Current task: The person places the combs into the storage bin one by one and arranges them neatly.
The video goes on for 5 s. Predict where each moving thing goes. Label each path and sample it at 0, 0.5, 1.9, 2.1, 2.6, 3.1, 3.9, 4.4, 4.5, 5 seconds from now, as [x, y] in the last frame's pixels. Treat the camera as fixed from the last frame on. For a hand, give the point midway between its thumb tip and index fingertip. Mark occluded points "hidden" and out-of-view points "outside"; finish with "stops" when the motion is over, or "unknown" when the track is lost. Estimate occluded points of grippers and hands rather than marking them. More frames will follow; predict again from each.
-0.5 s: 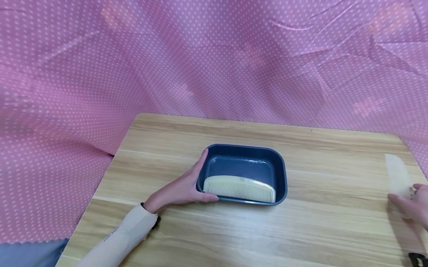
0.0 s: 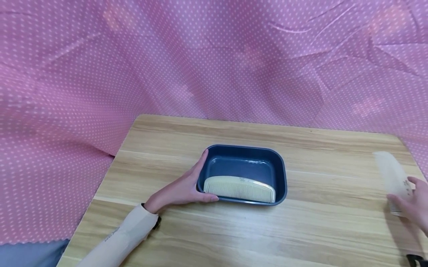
cream plastic comb: [394, 182] [377, 181] [317, 172] [311, 172] [294, 171] [270, 181] [247, 184] [240, 188] stops
right hand: [398, 186] [382, 183] [332, 177] [325, 178] [310, 177] [291, 181] [269, 179] [260, 181] [259, 182] [258, 184]

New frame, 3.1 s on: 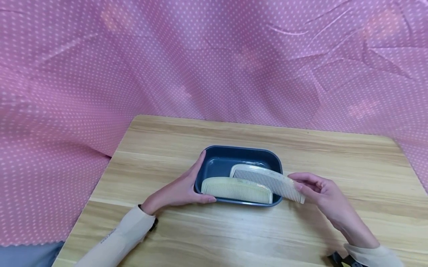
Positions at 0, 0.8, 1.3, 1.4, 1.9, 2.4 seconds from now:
cream plastic comb: [268, 181] [245, 184] [238, 189] stops
right hand: [288, 181] [267, 179] [257, 182] [257, 182] [255, 185] [264, 187]

